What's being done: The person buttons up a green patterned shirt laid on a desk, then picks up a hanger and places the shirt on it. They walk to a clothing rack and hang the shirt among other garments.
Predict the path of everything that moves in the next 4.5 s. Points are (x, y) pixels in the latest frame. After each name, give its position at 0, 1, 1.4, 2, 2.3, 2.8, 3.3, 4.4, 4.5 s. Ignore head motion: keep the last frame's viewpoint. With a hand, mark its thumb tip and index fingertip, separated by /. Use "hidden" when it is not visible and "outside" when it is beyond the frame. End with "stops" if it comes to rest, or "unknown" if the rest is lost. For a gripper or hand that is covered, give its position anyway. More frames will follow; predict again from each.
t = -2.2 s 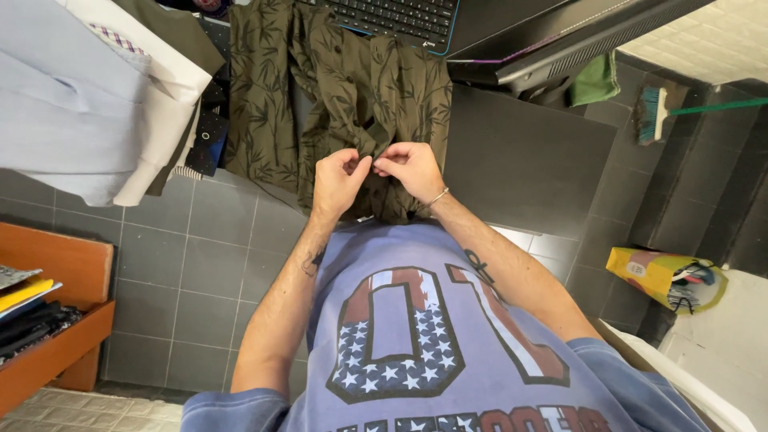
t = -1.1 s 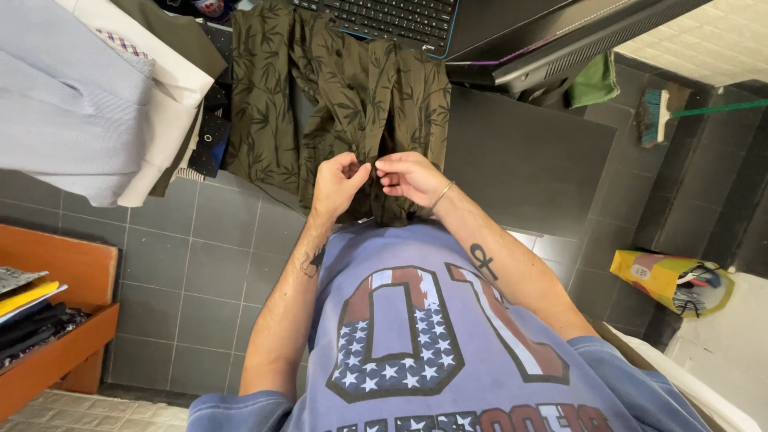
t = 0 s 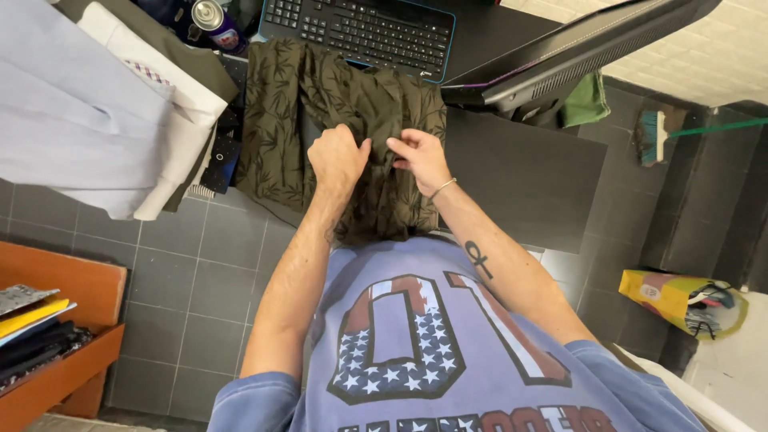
green leaf-patterned shirt: (366, 125) (354, 134) stops
left hand: (366, 144)/(347, 147) (360, 159)/(357, 154) (367, 161)/(363, 158) (369, 161)/(364, 157) (366, 162)/(363, 157) (367, 161)/(364, 157) (367, 161)/(364, 158) (375, 158)/(359, 173) (374, 158)/(360, 173)
right hand: (390, 143)/(395, 141) (381, 163)/(386, 158) (381, 163)/(385, 159) (379, 161)/(381, 156) (381, 161)/(384, 156) (379, 162)/(382, 156) stops

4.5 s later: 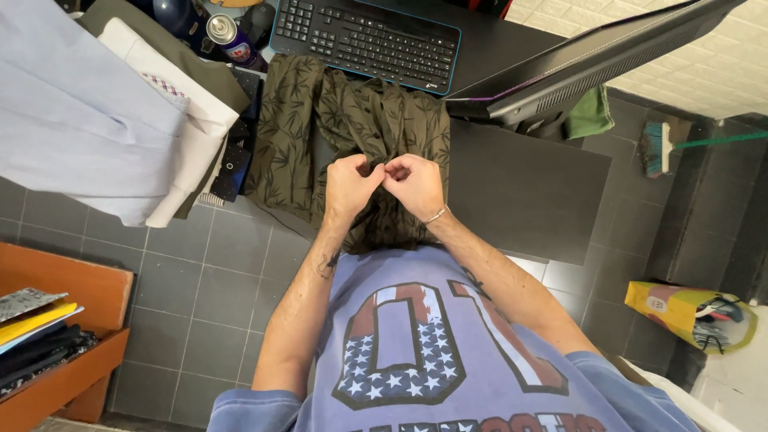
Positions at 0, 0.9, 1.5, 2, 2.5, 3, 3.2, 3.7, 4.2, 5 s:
green leaf-patterned shirt: (358, 140) (361, 141) (362, 143) (362, 146) (371, 163) (372, 155) (371, 166) (374, 173) (376, 152) (375, 153)
left hand: (379, 166)/(366, 181) (377, 171)/(370, 173) (380, 179)/(366, 161) (376, 178)/(367, 167) (370, 136)/(357, 149) (356, 117)/(357, 111) (367, 156)/(361, 144) (368, 160)/(362, 163) (383, 167)/(378, 167) (381, 169)/(377, 163)
right hand: (383, 176)/(385, 169) (387, 171)/(386, 172) (385, 176)/(383, 178) (387, 168)/(391, 169) (397, 135)/(404, 135) (417, 126)/(419, 123) (403, 156)/(409, 148) (395, 161)/(399, 160) (395, 166)/(399, 163) (395, 169)/(399, 163)

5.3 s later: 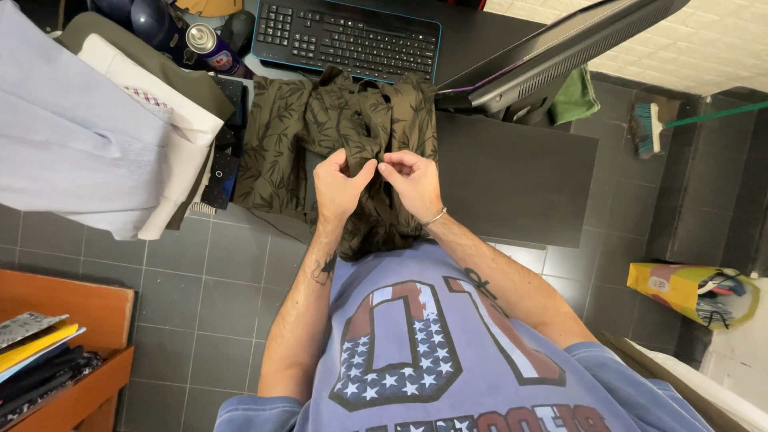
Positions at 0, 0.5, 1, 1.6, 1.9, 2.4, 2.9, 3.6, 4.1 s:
green leaf-patterned shirt: (362, 149) (360, 150) (364, 149) (361, 146) (362, 146) (362, 154) (355, 143) (359, 159) (358, 174)
left hand: (369, 163)/(365, 159) (369, 165)/(365, 160) (371, 161)/(362, 172) (366, 158)/(355, 171) (366, 161)/(357, 169) (376, 173)/(362, 160) (382, 186)/(368, 173) (347, 110)/(343, 112) (358, 139)/(346, 133)
right hand: (382, 164)/(383, 158) (380, 165)/(380, 160) (378, 166)/(379, 162) (377, 167)/(379, 163) (380, 162)/(381, 163) (383, 157)/(381, 166) (373, 157)/(388, 134) (377, 105)/(385, 108) (373, 138)/(380, 135)

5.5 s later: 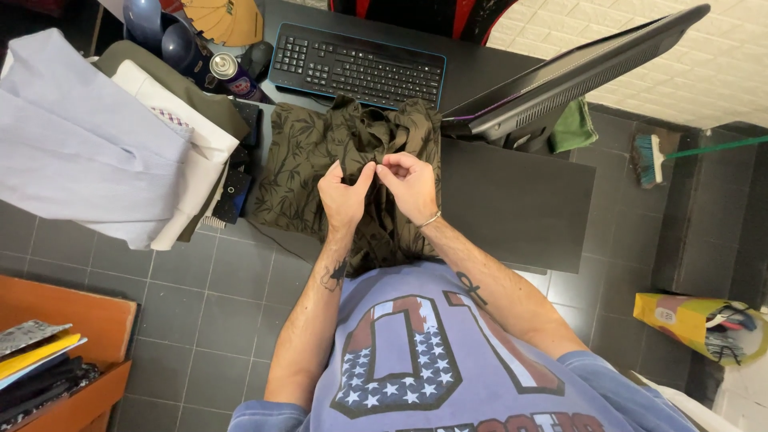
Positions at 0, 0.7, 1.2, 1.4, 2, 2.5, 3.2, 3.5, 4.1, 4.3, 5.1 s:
green leaf-patterned shirt: (372, 198) (370, 201) (373, 201) (372, 202) (373, 201) (374, 204) (375, 203) (373, 201) (374, 193) (375, 196) (359, 189)
left hand: (374, 166)/(370, 164) (366, 175)/(365, 173) (368, 177)/(367, 179) (364, 176)/(365, 179) (366, 176)/(368, 175) (366, 180)/(366, 173) (376, 181)/(371, 170) (370, 187)/(358, 189) (369, 127)/(347, 137) (348, 145)/(338, 144) (308, 92)/(302, 124)
right hand: (378, 166)/(381, 160) (378, 173)/(381, 168) (380, 179)/(378, 177) (379, 178)/(376, 176) (376, 174)/(377, 170) (377, 173)/(375, 175) (379, 174)/(379, 176) (375, 153)/(388, 144) (388, 140)/(392, 136) (395, 144)/(401, 144) (378, 133)/(382, 131)

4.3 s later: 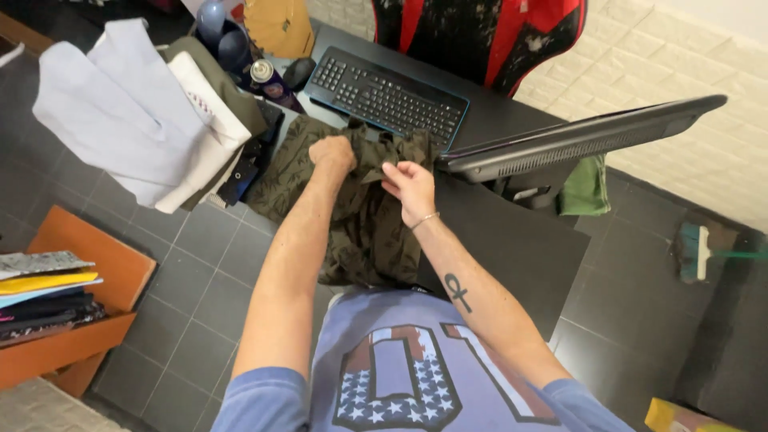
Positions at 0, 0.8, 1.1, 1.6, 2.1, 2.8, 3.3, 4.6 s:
green leaf-patterned shirt: (360, 210) (335, 196) (325, 191) (330, 189) (342, 196) (318, 188) (328, 194) (327, 192)
left hand: (349, 158)/(342, 155) (308, 100)/(300, 128) (316, 114)/(305, 111) (342, 142)/(330, 142) (352, 135)/(349, 136) (322, 121)/(311, 121) (349, 136)/(332, 145) (336, 141)/(332, 131)
right hand: (384, 165)/(392, 166) (360, 148)/(365, 147) (355, 140)/(357, 137) (360, 140)/(363, 139) (356, 146)/(360, 147) (350, 146)/(354, 146) (351, 147)/(355, 146) (346, 140)/(349, 136)

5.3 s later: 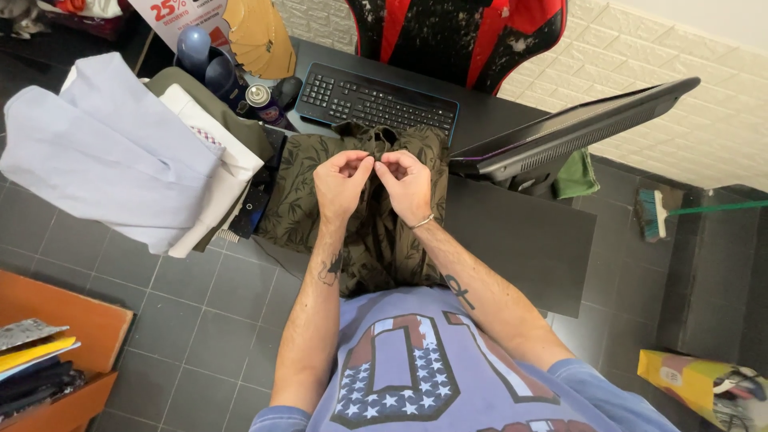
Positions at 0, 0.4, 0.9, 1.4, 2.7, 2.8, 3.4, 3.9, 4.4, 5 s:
green leaf-patterned shirt: (370, 211) (371, 212) (370, 211) (372, 213) (378, 220) (379, 221) (384, 226) (367, 213) (379, 191) (420, 258)
left hand: (370, 160)/(367, 152) (369, 163)/(369, 158) (371, 167)/(374, 165) (376, 169)/(376, 163) (379, 190)/(372, 172) (380, 193)/(372, 176) (386, 205)/(377, 191) (369, 117)/(364, 128) (363, 119)/(359, 121) (404, 275)/(397, 242)
right hand: (375, 164)/(378, 160) (384, 164)/(378, 160) (377, 172)/(380, 166) (380, 173)/(377, 168) (385, 180)/(382, 182) (385, 182)/(383, 184) (385, 174)/(397, 166) (385, 204)/(385, 195) (397, 242)/(388, 219) (405, 247)/(447, 196)

